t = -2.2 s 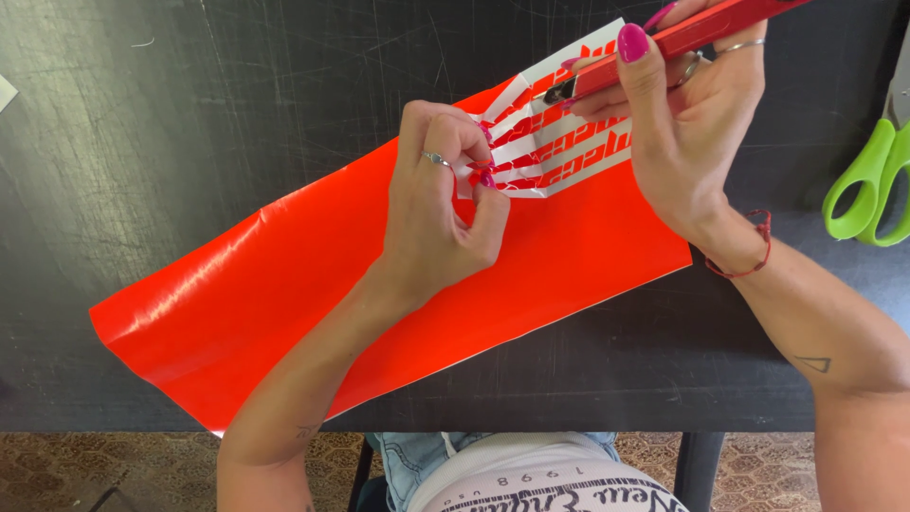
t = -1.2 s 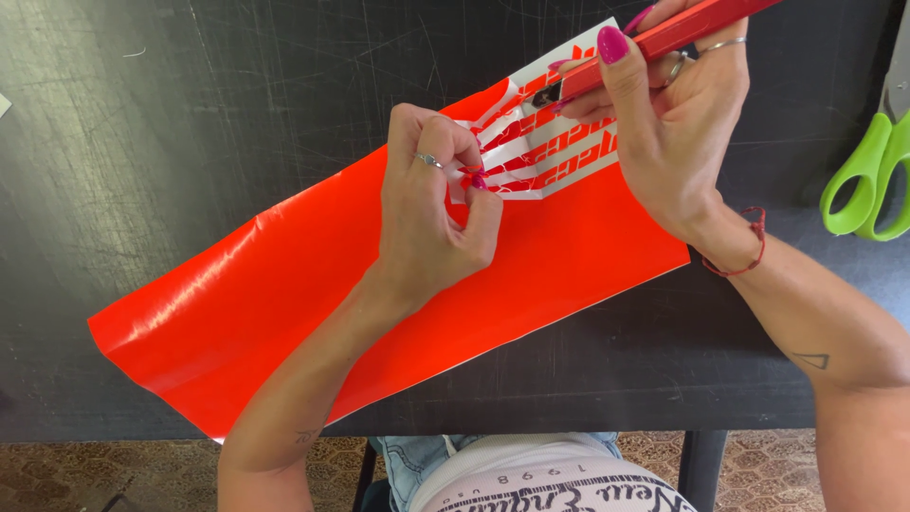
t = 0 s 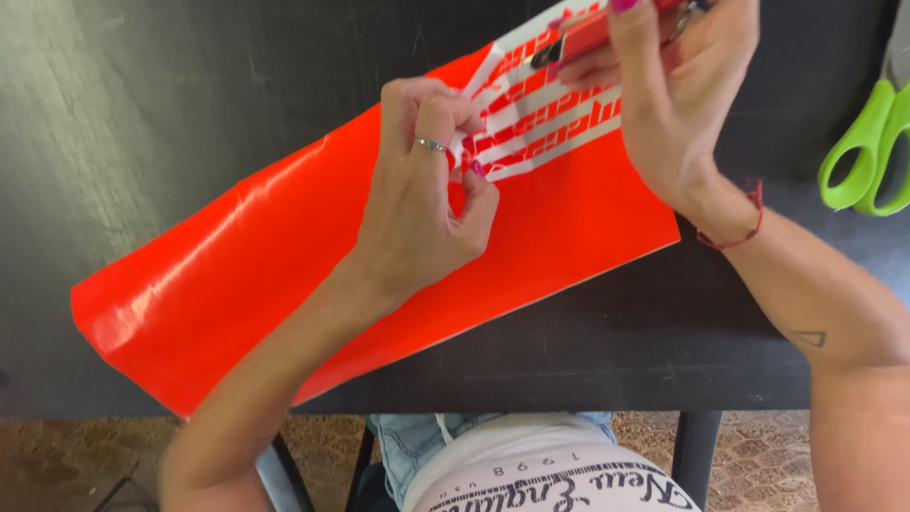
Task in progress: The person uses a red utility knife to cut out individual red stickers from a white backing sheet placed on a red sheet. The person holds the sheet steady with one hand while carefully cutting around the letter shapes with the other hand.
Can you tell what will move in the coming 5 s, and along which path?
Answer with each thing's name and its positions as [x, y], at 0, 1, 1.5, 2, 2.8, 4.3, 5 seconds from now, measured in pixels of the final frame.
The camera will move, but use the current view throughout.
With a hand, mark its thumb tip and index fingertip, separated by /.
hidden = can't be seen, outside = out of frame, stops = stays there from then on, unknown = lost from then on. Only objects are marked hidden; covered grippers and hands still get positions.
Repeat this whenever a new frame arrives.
red utility knife: [647, 14] [646, 61] [666, 111] [615, 135] [634, 152] [573, 102] [572, 103]
red vinyl sticker sheet: [377, 242] [332, 233] [299, 257] [291, 266] [281, 261] [297, 268] [298, 269]
left hand: [474, 165]/[471, 132] [444, 153]/[399, 128] [445, 221]/[416, 196] [441, 219]/[414, 196] [436, 220]/[410, 200] [437, 220]/[414, 198] [439, 221]/[417, 197]
right hand: outside [606, 59]/[637, 44] [634, 110]/[644, 104] [593, 144]/[592, 144] [582, 157]/[606, 149] [544, 110]/[561, 104] [538, 113]/[554, 107]

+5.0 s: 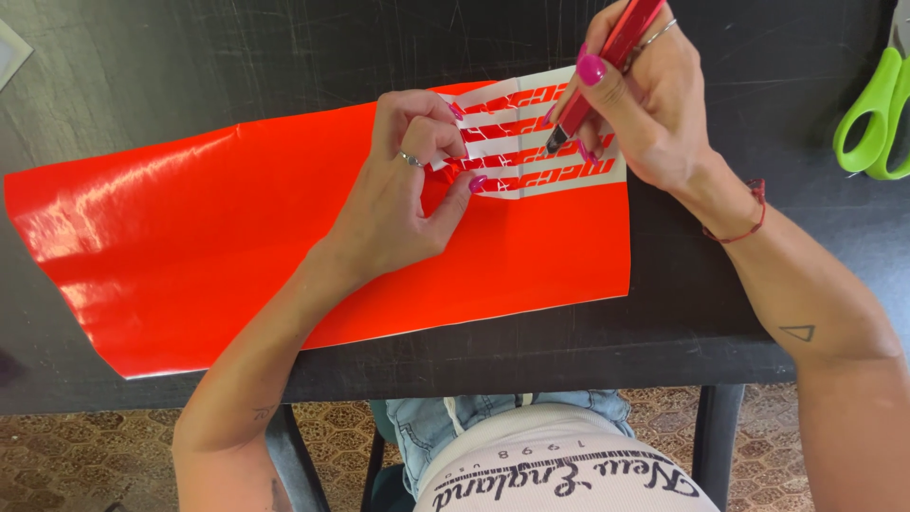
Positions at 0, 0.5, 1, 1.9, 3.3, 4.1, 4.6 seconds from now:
red utility knife: [614, 50] [626, 49] [612, 52] [585, 71] [621, 52] [626, 56] [602, 73]
left hand: [477, 179]/[459, 151] [473, 175]/[454, 152] [466, 167]/[442, 149] [460, 181]/[446, 155] [448, 152]/[417, 147] [425, 153]/[402, 153] [418, 158]/[404, 156]
right hand: [583, 59]/[593, 58] [607, 34]/[608, 64] [588, 49]/[592, 71] [551, 82]/[574, 82] [581, 54]/[607, 43] [590, 53]/[612, 46] [573, 70]/[580, 73]

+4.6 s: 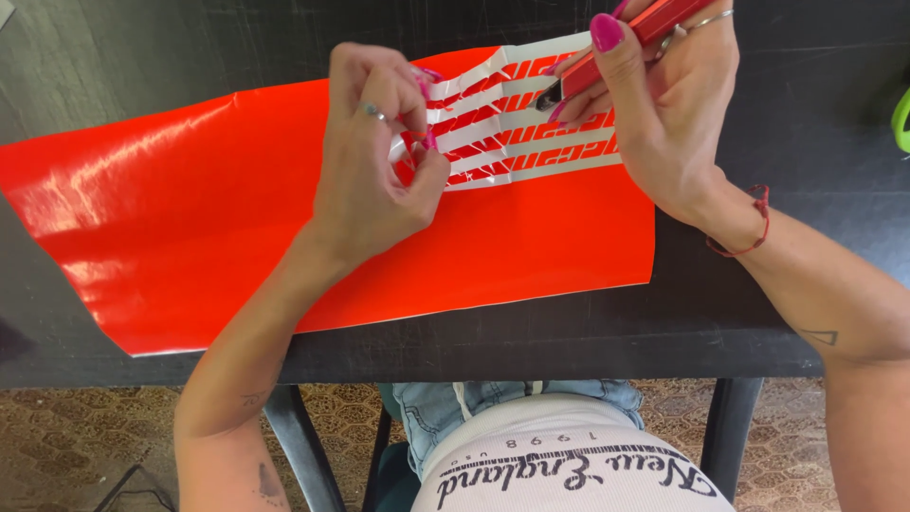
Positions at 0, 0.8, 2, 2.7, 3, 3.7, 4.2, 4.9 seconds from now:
red utility knife: [640, 33] [670, 13] [650, 20] [654, 36] [628, 66] [612, 71] stops
red vinyl sticker sheet: [350, 199] [405, 222] [403, 221] [399, 226] [398, 227] [392, 228] [377, 229] [376, 231]
left hand: [429, 131]/[414, 127] [473, 145]/[429, 134] [436, 149]/[412, 153] [459, 180]/[378, 137] [434, 153]/[387, 141] [427, 162]/[395, 139] [427, 159]/[389, 134] [421, 158]/[386, 139]
right hand: [607, 28]/[614, 34] outside [613, 13]/[631, 13] [625, 23]/[643, 25] [587, 58]/[604, 74] [571, 88]/[629, 117] [589, 75]/[605, 66] [582, 69]/[599, 68]

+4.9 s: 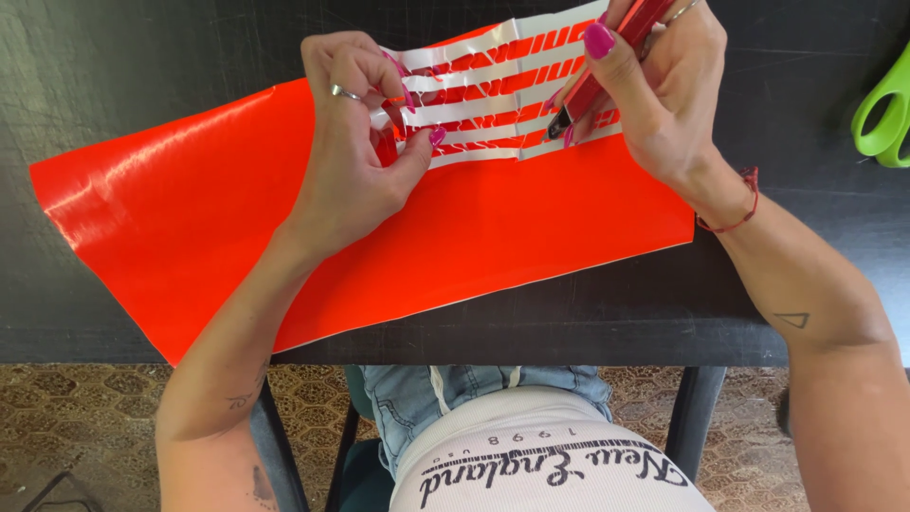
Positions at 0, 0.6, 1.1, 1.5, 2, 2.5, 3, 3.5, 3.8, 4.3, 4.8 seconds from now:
red utility knife: [626, 37] [620, 39] [618, 40] [617, 42] [621, 44] [612, 49] [615, 43] [625, 36] [630, 22] [640, 32] [638, 43]
left hand: [428, 119]/[396, 91] [433, 118]/[400, 87] [430, 118]/[396, 90] [432, 116]/[398, 87] [435, 118]/[399, 83] [436, 118]/[399, 83] [418, 108]/[394, 79] [407, 106]/[380, 71] [416, 110]/[395, 76] [466, 145]/[435, 109] [467, 144]/[438, 110]
right hand: [601, 31]/[612, 37] [598, 40]/[606, 37] [590, 37]/[611, 53] [585, 55]/[603, 55] [589, 58]/[609, 58] [569, 65]/[591, 77] [572, 72]/[587, 49] [578, 42]/[606, 70] [586, 19]/[600, 32] [595, 56]/[618, 49] [590, 61]/[614, 49]

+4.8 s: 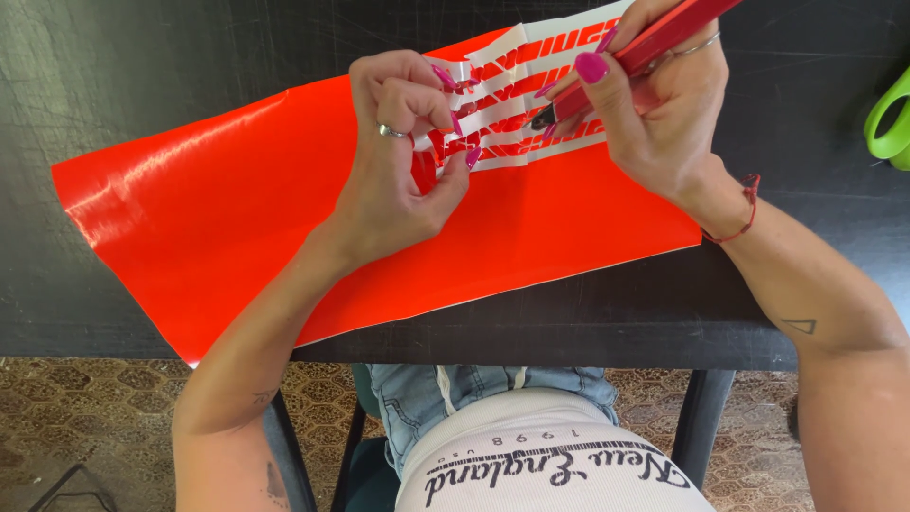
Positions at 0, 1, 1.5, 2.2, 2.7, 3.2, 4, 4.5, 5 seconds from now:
red utility knife: [644, 48] [635, 43] [634, 38] [634, 40] [632, 38] [638, 31] [660, 7] stops
left hand: [474, 148]/[446, 115] [429, 112]/[401, 72] [427, 105]/[397, 76] [417, 101]/[392, 56] [416, 101]/[389, 55] [414, 94]/[388, 50] [405, 105]/[389, 77] [418, 104]/[386, 68] [428, 107]/[389, 66]
right hand: [597, 66]/[620, 54] [586, 44]/[596, 69] [587, 44]/[596, 59] [591, 41]/[598, 73] [596, 49]/[618, 92] [585, 37]/[603, 45] outside outside outside

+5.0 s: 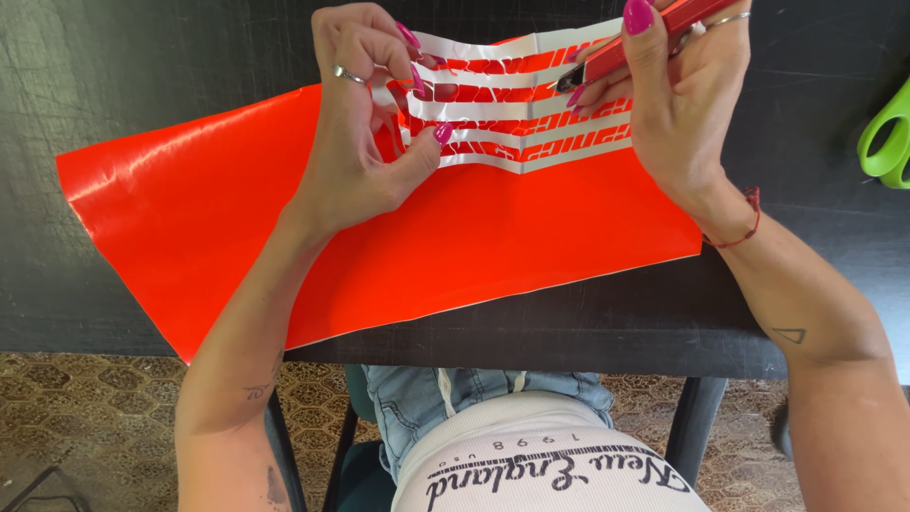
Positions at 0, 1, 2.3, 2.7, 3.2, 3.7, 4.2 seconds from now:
red utility knife: [675, 20] [665, 33] [658, 32] [661, 36] [665, 33] [689, 0] [692, 2]
left hand: [445, 111]/[410, 70] [437, 108]/[406, 76] [426, 113]/[405, 84] [417, 118]/[393, 81] [413, 124]/[381, 85] [421, 121]/[387, 81] [407, 134]/[375, 93]
right hand: [637, 7]/[655, 13] [631, 27]/[619, 54] [609, 35]/[632, 33] [613, 34]/[636, 34] [611, 37]/[640, 26] outside outside

